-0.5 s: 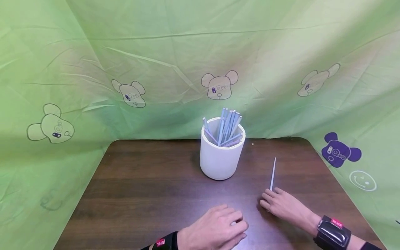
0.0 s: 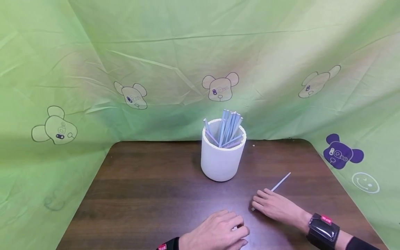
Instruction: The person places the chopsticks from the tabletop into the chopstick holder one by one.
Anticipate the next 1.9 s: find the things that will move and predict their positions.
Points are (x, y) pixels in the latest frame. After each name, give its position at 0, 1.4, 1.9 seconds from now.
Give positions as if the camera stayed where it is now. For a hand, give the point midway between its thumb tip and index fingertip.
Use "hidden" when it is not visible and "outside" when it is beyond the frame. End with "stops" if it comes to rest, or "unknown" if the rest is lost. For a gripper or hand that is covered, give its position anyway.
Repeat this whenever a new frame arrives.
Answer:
light blue chopstick: (273, 189) (246, 142) (233, 87)
left hand: (246, 243) outside outside
right hand: (260, 209) (249, 116) (234, 67)

